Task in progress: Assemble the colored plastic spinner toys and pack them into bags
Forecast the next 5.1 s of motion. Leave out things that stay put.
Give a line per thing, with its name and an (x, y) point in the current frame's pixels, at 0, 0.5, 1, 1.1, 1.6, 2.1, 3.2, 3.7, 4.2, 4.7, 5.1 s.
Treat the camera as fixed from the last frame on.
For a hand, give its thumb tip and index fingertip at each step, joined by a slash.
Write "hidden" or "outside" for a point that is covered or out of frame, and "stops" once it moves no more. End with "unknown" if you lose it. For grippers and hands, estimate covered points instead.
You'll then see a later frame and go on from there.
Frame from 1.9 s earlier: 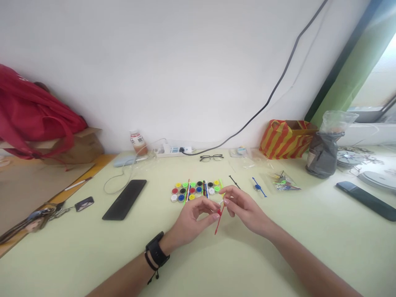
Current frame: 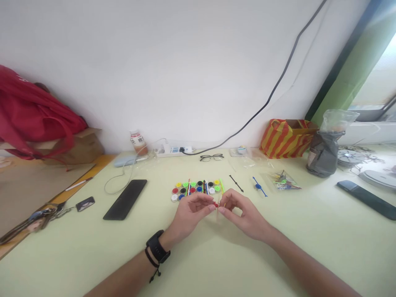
red plastic spinner: (217, 205) (221, 208) (255, 192) (256, 190) stops
white spinner disc: (212, 191) (212, 191) (212, 191) (212, 191) (212, 191) (212, 191) (212, 210) (212, 201) (214, 204) (213, 210) (218, 211)
white spinner stick: (228, 195) (228, 195) (228, 195) (228, 195) (227, 201) (227, 191) (235, 186) (226, 201) (220, 203) (218, 207) (219, 212)
left hand: (215, 208)/(213, 202) (216, 208)/(218, 207) (220, 222)/(225, 211) (222, 224)/(226, 212) (221, 222)/(226, 212) (211, 207)/(215, 193) (217, 213)/(216, 209) (217, 211)/(216, 198) (217, 210)/(217, 202) (216, 212)/(216, 211) (219, 215)/(220, 213)
right hand: (221, 208)/(224, 209) (224, 210)/(228, 216) (256, 195)/(259, 201) (257, 193)/(259, 198) (234, 198)/(229, 200) (234, 193)/(230, 199) (231, 191)/(235, 184) (225, 202)/(224, 204) (221, 202)/(220, 205) (221, 204)/(222, 204) (223, 201)/(221, 200)

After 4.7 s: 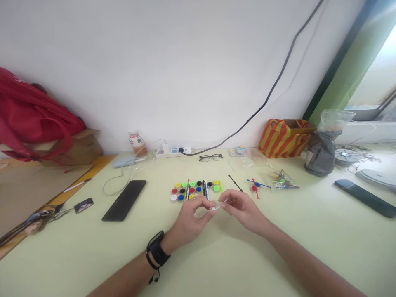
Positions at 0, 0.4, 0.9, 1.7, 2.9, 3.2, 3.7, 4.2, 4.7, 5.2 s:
white spinner disc: (213, 210) (217, 210) (215, 204) (218, 209) (249, 185) stops
white spinner stick: (217, 207) (218, 212) (218, 208) (221, 210) hidden hidden hidden (249, 186) stops
green spinner disc: (217, 189) (217, 189) (217, 189) (217, 189) (217, 189) (217, 189) (217, 189) (217, 189) (217, 189) (216, 204)
green spinner stick: (221, 192) (221, 192) (221, 192) (221, 192) (221, 192) (221, 192) (225, 194) (217, 201) (222, 193) (223, 204)
yellow spinner stick: (223, 198) (223, 198) (223, 198) hidden (225, 204) (226, 205) (226, 208) (230, 197) (234, 184) (234, 184)
left hand: (215, 212)/(215, 210) (219, 214)/(220, 213) (215, 208)/(213, 201) (219, 216)/(217, 208) (226, 238)/(233, 228) (224, 235)/(231, 227) (226, 239)/(232, 232) (224, 236)/(230, 222) (221, 230)/(227, 225) (214, 214)/(218, 203)
right hand: (221, 203)/(221, 204) (223, 201)/(220, 200) (229, 199)/(224, 184) (219, 210)/(225, 217) (231, 199)/(225, 196) (233, 199)/(227, 200) (236, 196)/(229, 196) (231, 202)/(229, 206) (231, 194)/(229, 198) (234, 209)/(235, 212)

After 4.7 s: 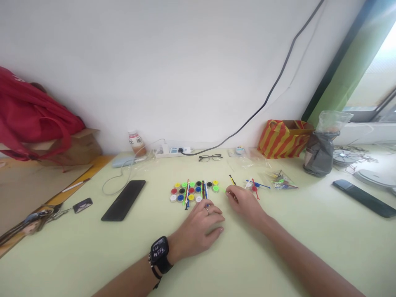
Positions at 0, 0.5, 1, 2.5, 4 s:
green spinner disc: (215, 189) (216, 204) (216, 213) (215, 211) (216, 205)
green spinner stick: (222, 193) (223, 204) (221, 201) (224, 207) (221, 214)
left hand: (220, 230)/(227, 225) (214, 214)/(218, 203) (216, 219)/(219, 214) (219, 215)/(222, 212) (216, 210)/(212, 203)
right hand: (231, 195)/(229, 198) (234, 209)/(235, 212) (235, 201)/(228, 204) (220, 208)/(220, 209) (223, 203)/(229, 215)

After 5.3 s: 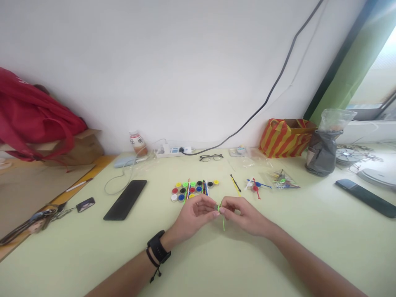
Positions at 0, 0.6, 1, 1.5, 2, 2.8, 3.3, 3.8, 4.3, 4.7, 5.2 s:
green spinner disc: (219, 209) hidden hidden hidden hidden (253, 196) stops
green spinner stick: (222, 214) hidden hidden hidden hidden (255, 198) stops
black spinner stick: (236, 182) (236, 182) (236, 182) (239, 186) (239, 183) (218, 185) (217, 186) (219, 187) (226, 195) stops
black spinner disc: (210, 183) (210, 183) (210, 183) (210, 183) (210, 183) (210, 183) (210, 183) (211, 185) (215, 188) stops
left hand: (219, 214)/(216, 207) (218, 210)/(216, 214) (219, 211)/(216, 215) (219, 211)/(216, 215) (219, 211)/(216, 215) (221, 227)/(223, 231) (207, 206)/(212, 208) (202, 197)/(204, 197) (201, 202)/(207, 198) (199, 200)/(205, 198) (204, 202)/(207, 199)
right hand: (221, 210)/(229, 217) (252, 194)/(247, 192) (243, 189)/(237, 186) (243, 186)/(241, 189) (241, 185)/(241, 187) (231, 196)/(219, 192) (227, 196)/(217, 194) (227, 198)/(217, 195) (227, 198)/(226, 202) (227, 199)/(224, 202) (230, 201)/(228, 205)

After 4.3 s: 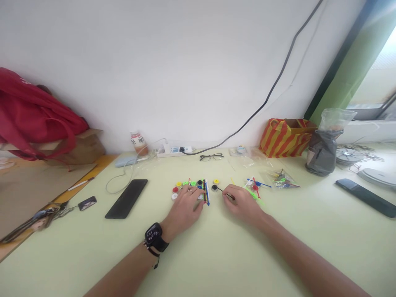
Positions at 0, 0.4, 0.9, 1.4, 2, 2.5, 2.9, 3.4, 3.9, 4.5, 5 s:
black spinner stick: (225, 193) (226, 194) (227, 196) (224, 207) (224, 202) (226, 195) (227, 200) (214, 203) (215, 203) (217, 211) (218, 206)
black spinner disc: (215, 187) (215, 187) (216, 190) (214, 205) (212, 205) (212, 205) (213, 206) (213, 202) (214, 199) (217, 206) (217, 203)
left hand: (201, 201)/(207, 197) (199, 198)/(205, 197) (204, 200)/(207, 198) (213, 211)/(217, 205) (212, 208)/(212, 205) (213, 209)/(216, 205) (214, 211)/(217, 207) (218, 213)/(218, 201) (216, 208)/(216, 200) (218, 210)/(218, 208) (216, 206)/(214, 200)
right hand: (227, 197)/(226, 201) (227, 198)/(224, 201) (230, 200)/(228, 204) (232, 211)/(233, 213) (229, 207)/(228, 203) (227, 192)/(227, 195) (225, 194)/(226, 195) (225, 192)/(225, 195) (224, 197)/(225, 200) (224, 197)/(223, 198) (226, 197)/(224, 203)

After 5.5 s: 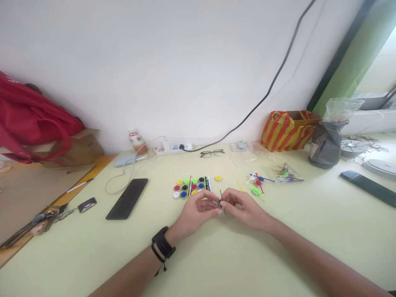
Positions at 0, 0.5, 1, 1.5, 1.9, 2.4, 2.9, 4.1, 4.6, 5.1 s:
black spinner stick: (222, 202) (245, 180) hidden hidden hidden (247, 179) stops
black spinner disc: (220, 204) hidden hidden hidden hidden hidden hidden hidden (248, 184) (248, 184)
yellow spinner disc: (218, 178) (218, 178) (218, 178) (218, 178) (218, 178) (218, 178) (217, 179) (215, 204) (217, 200) (216, 200)
yellow spinner stick: (238, 184) (238, 184) (237, 185) (235, 181) (230, 186) (227, 187) (225, 182) (240, 193) (221, 193) (216, 182)
left hand: (222, 211)/(217, 202) (221, 207)/(218, 205) (222, 209)/(220, 210) (222, 210)/(221, 211) (222, 210)/(221, 212) (221, 209)/(220, 210) (221, 209)/(220, 211) (221, 208)/(217, 204) (221, 208)/(220, 198) (220, 206)/(221, 200)
right hand: (221, 202)/(227, 207) (248, 184)/(248, 185) (241, 187)/(238, 191) (240, 189)/(238, 189) (237, 188)/(227, 186) (232, 190)/(225, 191) (231, 189)/(223, 185) (230, 193)/(226, 194) (223, 199)/(221, 202) (224, 202)/(218, 203)

